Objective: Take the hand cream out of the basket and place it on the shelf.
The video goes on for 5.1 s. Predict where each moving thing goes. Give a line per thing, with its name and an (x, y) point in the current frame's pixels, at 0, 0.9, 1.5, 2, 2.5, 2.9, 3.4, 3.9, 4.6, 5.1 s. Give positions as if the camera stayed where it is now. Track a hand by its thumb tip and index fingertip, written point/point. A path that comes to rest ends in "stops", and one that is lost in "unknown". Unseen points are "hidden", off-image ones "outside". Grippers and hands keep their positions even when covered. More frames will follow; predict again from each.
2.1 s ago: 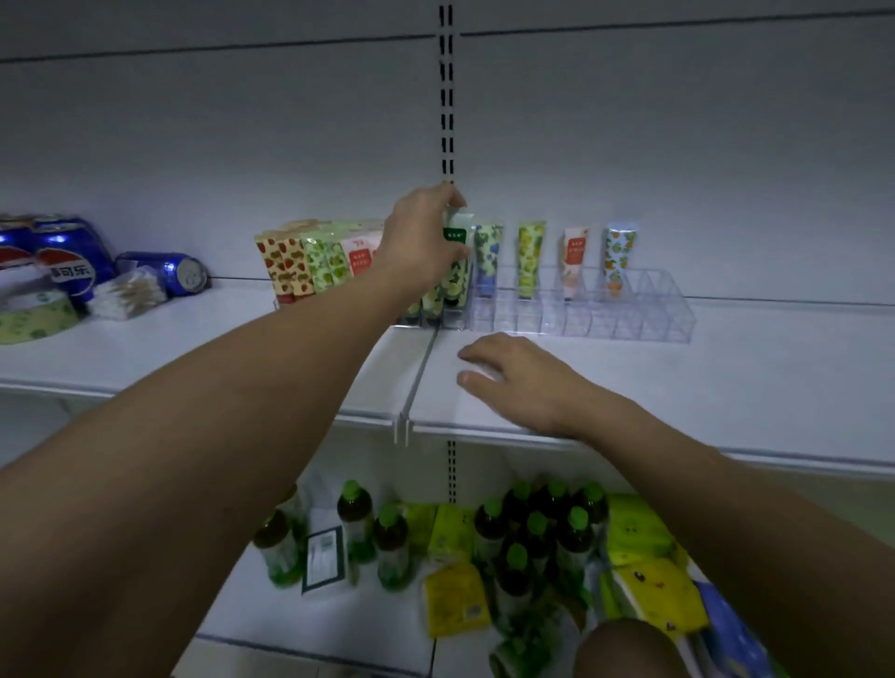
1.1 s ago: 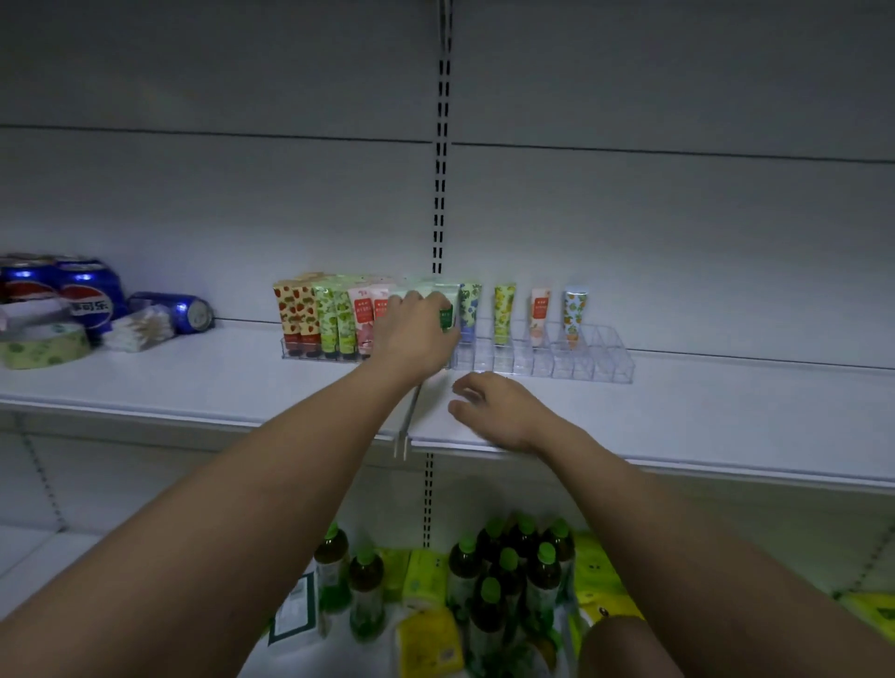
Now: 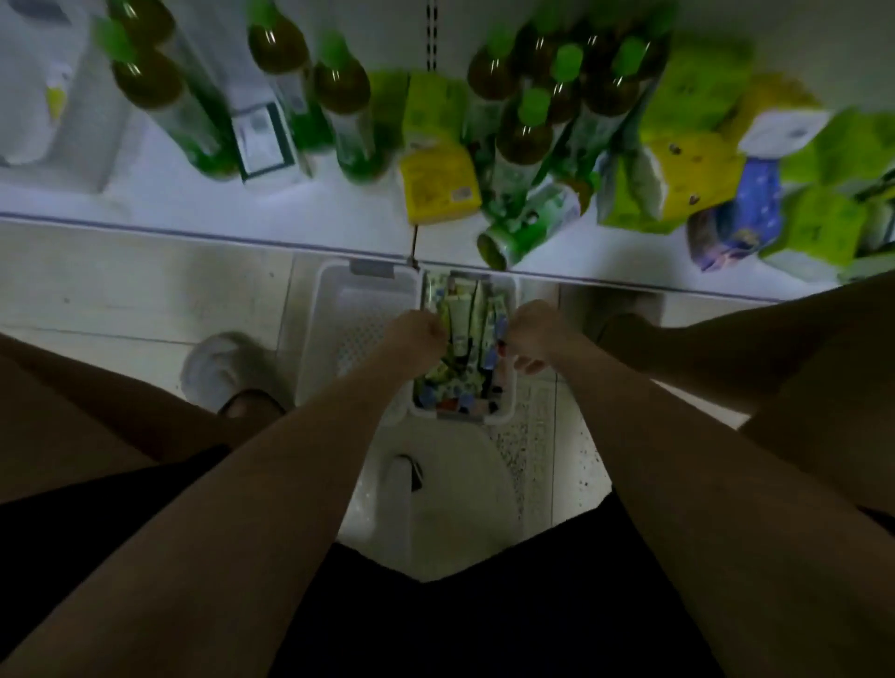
blue floral hand cream tube: hidden (464, 354) outside hidden hidden hidden hidden hidden hidden hidden
blue floral hand cream tube: hidden (492, 304) (556, 53) hidden hidden hidden hidden hidden hidden hidden
left hand: (438, 339)/(440, 343) (458, 349)/(451, 335) outside unknown
right hand: (505, 341)/(510, 352) (481, 317)/(490, 330) (506, 64)/(510, 52) unknown

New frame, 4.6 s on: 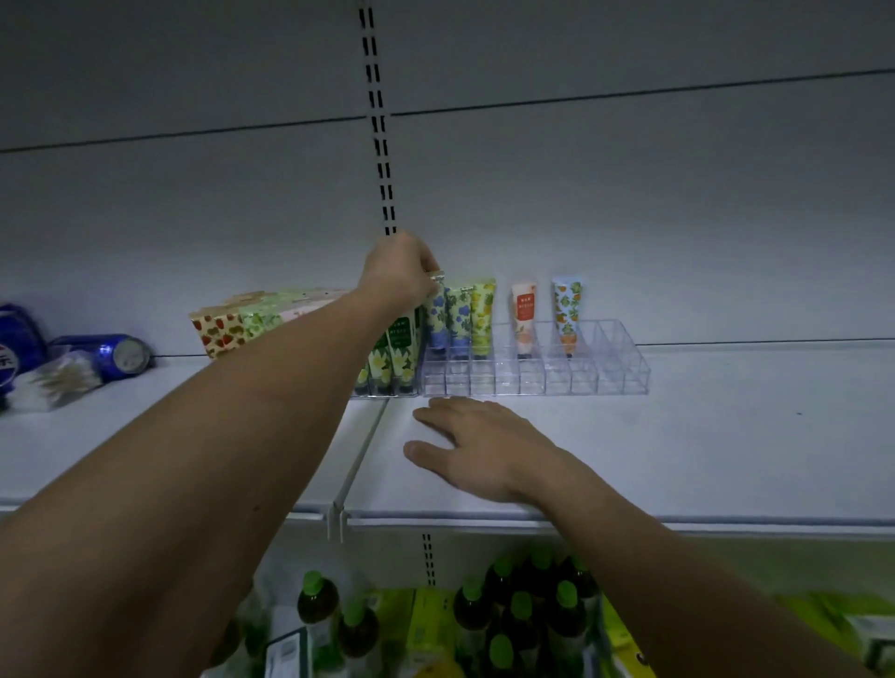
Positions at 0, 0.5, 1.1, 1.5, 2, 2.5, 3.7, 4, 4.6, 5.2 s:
blue floral hand cream tube: hidden hidden hidden hidden hidden hidden (345, 602) (280, 399) (408, 288) (419, 284)
blue floral hand cream tube: hidden hidden hidden hidden hidden hidden (425, 658) (401, 485) (469, 304) (458, 322)
left hand: (433, 285)/(433, 276) (429, 273)/(434, 249) (281, 598)/(299, 597) outside outside outside (355, 595)/(350, 567) (290, 366)/(295, 316) (406, 249)/(411, 243) (416, 253)/(419, 246)
right hand: (405, 441)/(413, 403) (403, 439)/(414, 405) (355, 611)/(379, 641) outside outside outside (412, 608)/(416, 626) (387, 419)/(380, 433) (469, 244)/(454, 251) (464, 289)/(448, 291)

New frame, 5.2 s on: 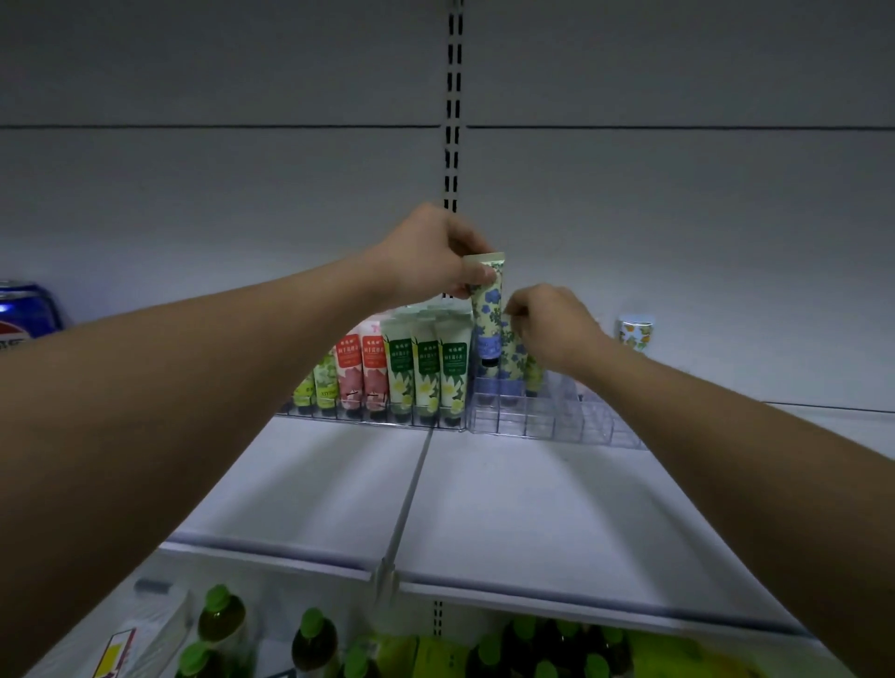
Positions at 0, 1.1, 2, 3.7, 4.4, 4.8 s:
blue floral hand cream tube: (488, 309) (495, 350) (489, 368) stops
left hand: (490, 274)/(493, 267) (494, 307)/(492, 289) (495, 325)/(495, 303) outside outside outside
right hand: (527, 318)/(506, 318) (468, 493)/(472, 444) (466, 494)/(478, 451) outside outside outside

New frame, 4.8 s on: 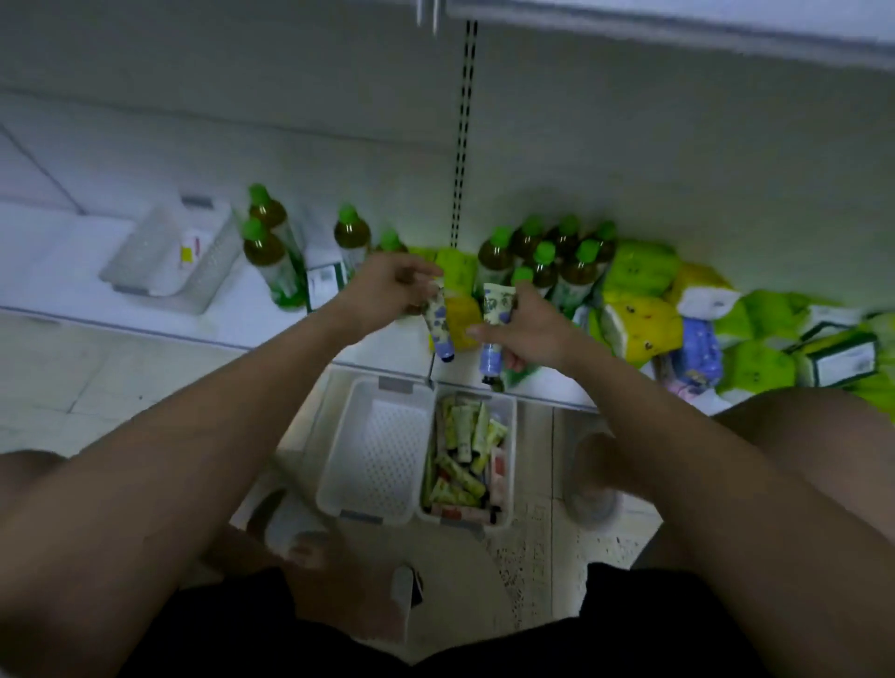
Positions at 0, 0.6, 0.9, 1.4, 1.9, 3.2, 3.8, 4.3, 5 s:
blue floral hand cream tube: (438, 322) outside outside outside outside outside outside outside outside
blue floral hand cream tube: (494, 333) (553, 5) outside outside outside outside stops
left hand: (430, 291)/(436, 276) outside outside outside outside outside outside outside (419, 104)/(431, 112)
right hand: (469, 330)/(499, 307) outside outside outside outside outside outside outside (513, 153)/(536, 185)

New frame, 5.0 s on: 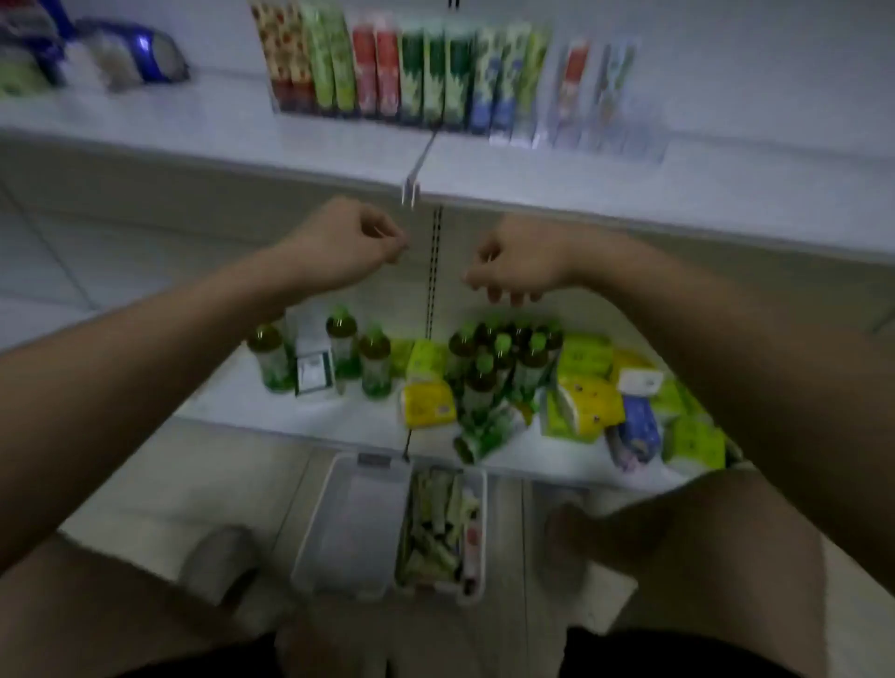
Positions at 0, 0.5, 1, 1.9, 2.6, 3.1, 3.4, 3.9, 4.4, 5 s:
yellow-green hand cream tube: hidden hidden (434, 577) (417, 466) (430, 269) outside outside outside (580, 25) (564, 18)
blue floral hand cream tube: hidden hidden (468, 513) (448, 468) (459, 300) (490, 171) (515, 68) (508, 70) (505, 100) (511, 79)
left hand: (402, 242)/(410, 245) (407, 492)/(409, 496) (427, 564)/(430, 558) (419, 437)/(417, 441) (440, 241)/(443, 255) outside outside (531, 10)/outside (521, 27)/outside (554, 149)/(543, 139)
right hand: (463, 270)/(479, 290) (455, 489)/(454, 495) (468, 520)/(466, 524) (442, 445)/(434, 461) (445, 266)/(461, 273) outside outside outside (591, 11)/(592, 3) outside

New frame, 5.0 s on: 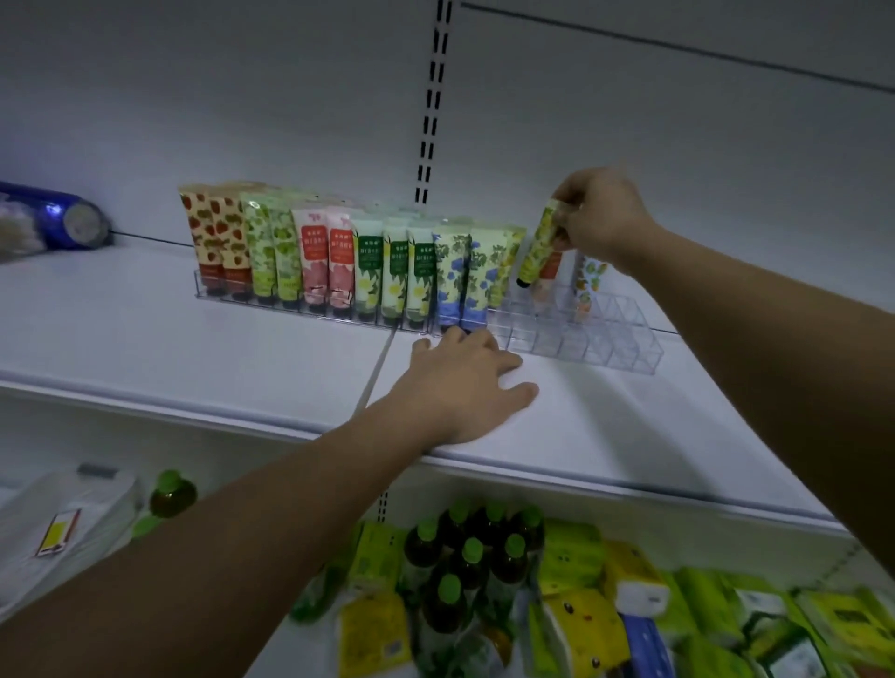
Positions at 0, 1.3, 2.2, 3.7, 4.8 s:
yellow-green hand cream tube: (540, 245) hidden hidden (523, 277) (523, 277)
yellow-green hand cream tube: hidden hidden hidden outside (532, 230)
yellow-green hand cream tube: hidden hidden hidden outside (586, 287)
left hand: (536, 381)/(519, 355) (453, 424)/(453, 400) outside (339, 605)/(373, 648) (554, 173)/(552, 166)
right hand: (566, 212)/(553, 212) (478, 362)/(489, 389) outside (402, 652)/(395, 668) (598, 236)/(592, 241)

